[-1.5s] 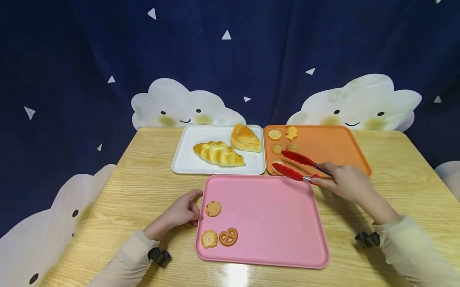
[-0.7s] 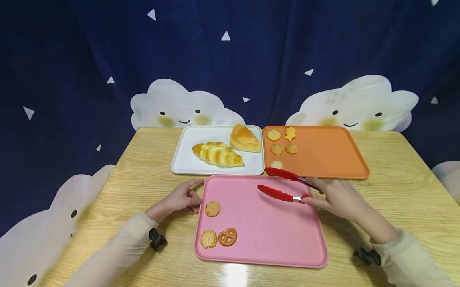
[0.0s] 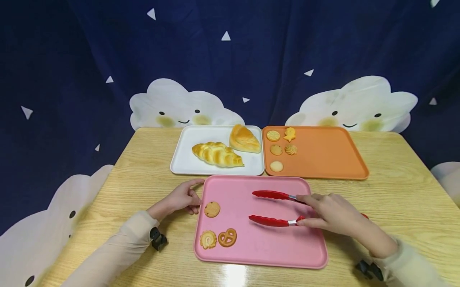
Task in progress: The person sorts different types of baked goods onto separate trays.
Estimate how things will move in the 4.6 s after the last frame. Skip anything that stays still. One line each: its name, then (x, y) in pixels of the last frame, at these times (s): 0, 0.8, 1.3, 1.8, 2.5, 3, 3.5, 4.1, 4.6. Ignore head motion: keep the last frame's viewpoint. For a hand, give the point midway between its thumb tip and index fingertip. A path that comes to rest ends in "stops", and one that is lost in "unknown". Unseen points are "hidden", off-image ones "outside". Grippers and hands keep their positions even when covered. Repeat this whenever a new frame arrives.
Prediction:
red-tipped metal tongs: (296, 210) (282, 224) (271, 229) (268, 232) (273, 222) (280, 208) (290, 193) (306, 174) (320, 158)
pretzel-shaped cookie: (227, 238) (227, 238) (227, 238) (227, 238) (231, 225) (240, 207) (250, 188) (268, 166) (283, 146)
right hand: (298, 212) (284, 225) (273, 229) (270, 233) (275, 223) (283, 211) (294, 195) (311, 177) (326, 160)

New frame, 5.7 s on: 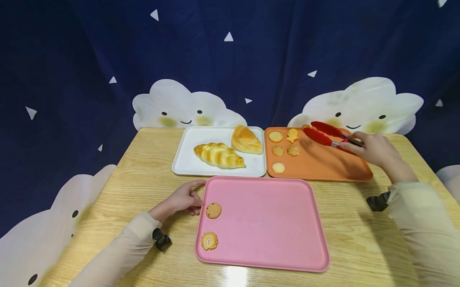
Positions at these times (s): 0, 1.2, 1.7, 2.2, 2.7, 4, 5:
red-tipped metal tongs: (340, 140) (331, 145) (333, 144) (334, 147) (331, 156) (304, 173) (277, 193)
right hand: (346, 142) (333, 148) (335, 147) (338, 150) (338, 160) (313, 179) (284, 198)

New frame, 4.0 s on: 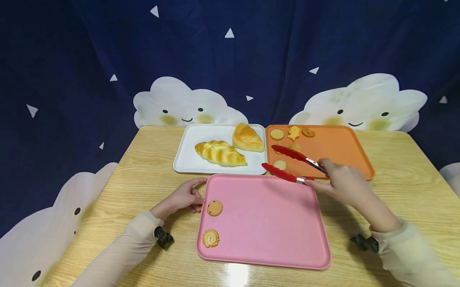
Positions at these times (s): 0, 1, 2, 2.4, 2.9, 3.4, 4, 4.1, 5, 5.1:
red-tipped metal tongs: (305, 171) (279, 191) (260, 206) (253, 206) (249, 206) (248, 207) (255, 201) (257, 199) (284, 185) (288, 183)
round chocolate chip cookie: (215, 208) (215, 208) (215, 208) (215, 208) (215, 208) (215, 209) (219, 202) (221, 200) (251, 178) (255, 176)
right hand: (315, 176) (285, 196) (266, 209) (258, 210) (254, 210) (255, 211) (261, 205) (263, 204) (292, 190) (295, 188)

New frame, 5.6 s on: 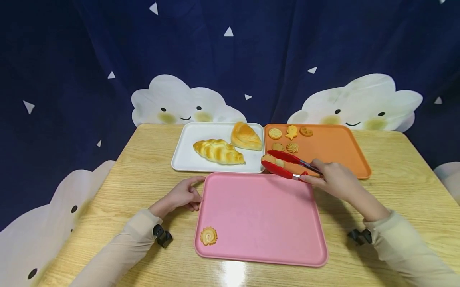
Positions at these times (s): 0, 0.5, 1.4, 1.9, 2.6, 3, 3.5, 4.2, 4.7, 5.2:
red-tipped metal tongs: (300, 170) (314, 161) (331, 155) (334, 158) (332, 163) (325, 170) (315, 179) (299, 190) (287, 202) (274, 219)
round chocolate chip cookie: (269, 159) (282, 147) (303, 138) (309, 143) stops
right hand: (310, 177) (322, 167) (340, 161) (341, 164) (341, 168) (334, 177) (324, 187) (307, 198) (295, 208) (279, 221)

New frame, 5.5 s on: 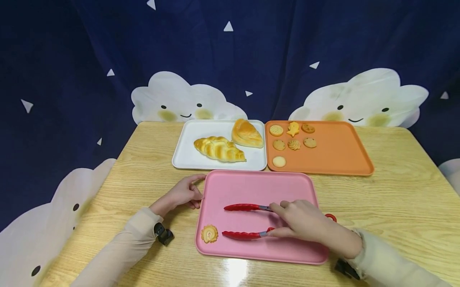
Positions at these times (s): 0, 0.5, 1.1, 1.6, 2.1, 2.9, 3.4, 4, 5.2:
red-tipped metal tongs: (267, 221) (255, 226) (248, 229) (249, 223) (256, 219) (276, 202) (293, 190) (312, 176) (329, 169)
scalloped lion-face cookie: (209, 234) (209, 234) (209, 234) (210, 229) (217, 221) (237, 200) (256, 181) (275, 163) (297, 157)
right hand: (273, 225) (261, 230) (254, 232) (256, 226) (263, 222) (282, 207) (301, 194) (321, 183) (339, 174)

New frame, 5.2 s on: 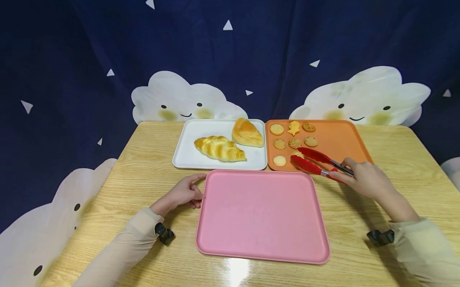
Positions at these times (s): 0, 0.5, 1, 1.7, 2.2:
red-tipped metal tongs: (330, 168) (333, 169) (350, 182) (373, 202) (375, 216)
right hand: (340, 174) (343, 174) (361, 189) (385, 211) (386, 228)

